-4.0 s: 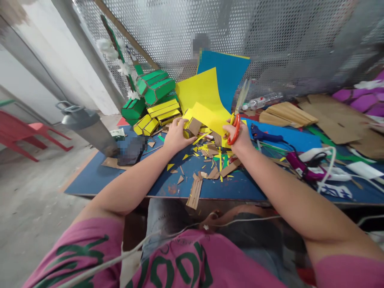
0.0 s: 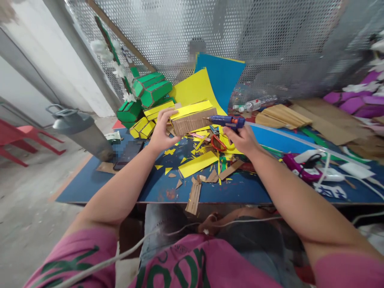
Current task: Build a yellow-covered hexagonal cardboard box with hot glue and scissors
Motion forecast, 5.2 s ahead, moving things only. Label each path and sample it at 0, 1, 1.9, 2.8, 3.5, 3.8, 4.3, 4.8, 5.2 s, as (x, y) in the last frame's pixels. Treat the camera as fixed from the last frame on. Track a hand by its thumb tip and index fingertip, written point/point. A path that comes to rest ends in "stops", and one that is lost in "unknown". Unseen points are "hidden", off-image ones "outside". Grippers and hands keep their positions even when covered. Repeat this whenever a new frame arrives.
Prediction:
blue hot glue gun: (228, 122) (233, 120) (232, 121) (235, 120) (217, 131) (231, 121) (231, 123) (236, 119) (222, 130)
left hand: (182, 136)/(178, 114) (185, 138)/(178, 115) (185, 138)/(178, 115) (186, 138)/(178, 115) (191, 140)/(184, 117) (186, 137)/(178, 115) (187, 137)/(178, 114) (186, 137)/(176, 114) (189, 137)/(181, 115)
right hand: (220, 128)/(224, 133) (228, 125)/(226, 130) (226, 126)/(225, 126) (228, 125)/(228, 131) (212, 137)/(210, 137) (226, 127)/(227, 132) (225, 128)/(223, 131) (230, 125)/(232, 129) (218, 137)/(215, 136)

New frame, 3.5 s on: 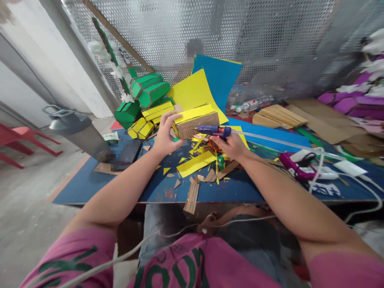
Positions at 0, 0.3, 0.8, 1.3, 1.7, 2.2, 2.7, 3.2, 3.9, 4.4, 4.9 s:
yellow-covered hexagonal cardboard box: (196, 122) (190, 119) (190, 118) (189, 118) (194, 119) (196, 121) (195, 120) (192, 119) (191, 118) (189, 116) (187, 115)
blue hot glue gun: (215, 131) (229, 121) (228, 123) (234, 119) (220, 130) (212, 135) (216, 133) (223, 129) (225, 128) (232, 124) (238, 119)
left hand: (188, 140)/(182, 117) (183, 137)/(176, 115) (185, 137)/(176, 114) (183, 137)/(174, 115) (187, 137)/(179, 116) (190, 138)/(182, 117) (188, 140)/(180, 117) (185, 139)/(176, 115) (184, 140)/(175, 115) (183, 140)/(173, 113) (181, 140)/(170, 112)
right hand: (209, 137)/(207, 137) (223, 127)/(224, 132) (222, 129)/(220, 131) (227, 125)/(229, 129) (215, 137)/(212, 136) (208, 142)/(204, 140) (211, 140)/(211, 140) (218, 136)/(215, 135) (220, 136)/(217, 134) (226, 131)/(223, 129) (230, 127)/(231, 128)

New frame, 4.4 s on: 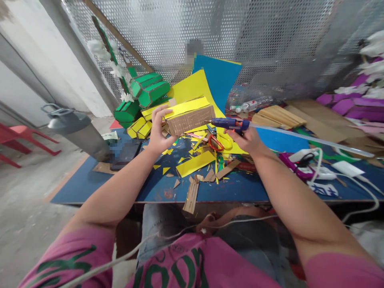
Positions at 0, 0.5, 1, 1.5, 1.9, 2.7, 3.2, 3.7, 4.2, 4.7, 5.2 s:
yellow-covered hexagonal cardboard box: (189, 116) (187, 115) (187, 114) (190, 121) (191, 124) (197, 130) (199, 131) (199, 132) (199, 134) (200, 134) (200, 126)
blue hot glue gun: (232, 124) (237, 119) (236, 117) (246, 134) (248, 139) stops
yellow paper strip: (195, 163) (195, 163) (195, 163) (195, 163) (194, 163) (203, 129) (200, 133) (201, 134) (200, 137) (201, 137) (201, 130)
left hand: (183, 139)/(172, 113) (180, 139)/(170, 112) (183, 135)/(171, 112) (183, 136)/(175, 117) (183, 138)/(178, 119) (185, 143)/(183, 124) (187, 145)/(187, 125) (188, 146)/(188, 126) (189, 148)/(190, 127) (189, 148)/(190, 128) (188, 144)/(184, 122)
right hand: (225, 131)/(222, 129) (230, 127)/(231, 128) (231, 124)/(236, 123) (242, 139)/(251, 131) (207, 165)/(200, 154) (211, 138)/(212, 125) (208, 140)/(207, 127) (209, 141)/(207, 128) (204, 144)/(197, 137) (205, 143)/(197, 139) (220, 128)/(227, 110)

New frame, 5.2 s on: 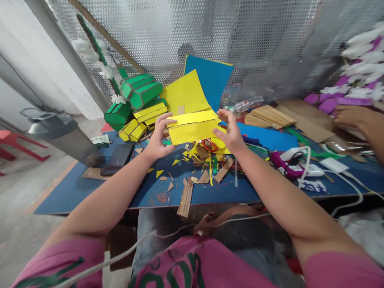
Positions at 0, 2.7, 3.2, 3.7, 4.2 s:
yellow-covered hexagonal cardboard box: (193, 127) hidden (188, 131) (186, 133) (182, 136)
small brown cardboard scrap: hidden (194, 158) (192, 155) (200, 141) (200, 134)
right hand: (212, 129)/(219, 111) (195, 162)/(192, 155) (195, 155)/(191, 154) (201, 142)/(200, 137) (198, 139)/(204, 133)

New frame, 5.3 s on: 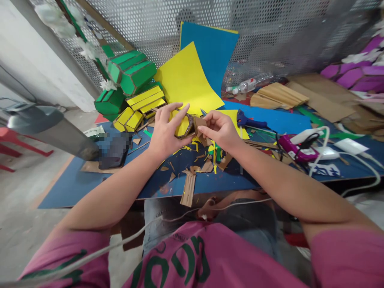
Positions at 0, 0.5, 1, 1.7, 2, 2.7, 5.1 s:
yellow-covered hexagonal cardboard box: (185, 126) (188, 127) (188, 123) (183, 118) (184, 118) (183, 134) (183, 134)
small brown cardboard scrap: (198, 125) (200, 125) (207, 118) (214, 113) (215, 113) (209, 118) (205, 124)
left hand: (193, 135)/(191, 105) (191, 137)/(190, 115) (192, 141)/(188, 118) (178, 125)/(164, 98) (177, 125)/(164, 98) (118, 92)/(148, 129) (143, 114)/(164, 140)
right hand: (195, 129)/(205, 124) (196, 129)/(205, 124) (203, 123)/(211, 118) (211, 113)/(211, 108) (212, 111)/(212, 108) (205, 120)/(205, 117) (203, 126)/(203, 121)

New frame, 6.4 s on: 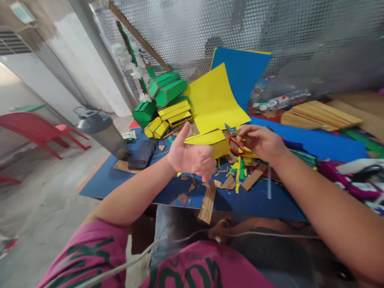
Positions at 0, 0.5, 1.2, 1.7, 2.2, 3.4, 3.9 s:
small brown cardboard scrap: (238, 135) (238, 135) (239, 135) (230, 133) (220, 145) (216, 148) (228, 140)
left hand: (186, 127)/(207, 155) (195, 128)/(212, 168) (196, 128)/(194, 139) (200, 146)/(201, 133) (207, 153)/(210, 134) (201, 140)/(206, 131) (202, 140)/(206, 131)
right hand: (246, 130)/(241, 135) (337, 132)/(271, 152) (240, 133)/(237, 132) (230, 137)/(233, 131) (216, 144)/(217, 142) (214, 149)/(221, 150) (228, 140)/(232, 140)

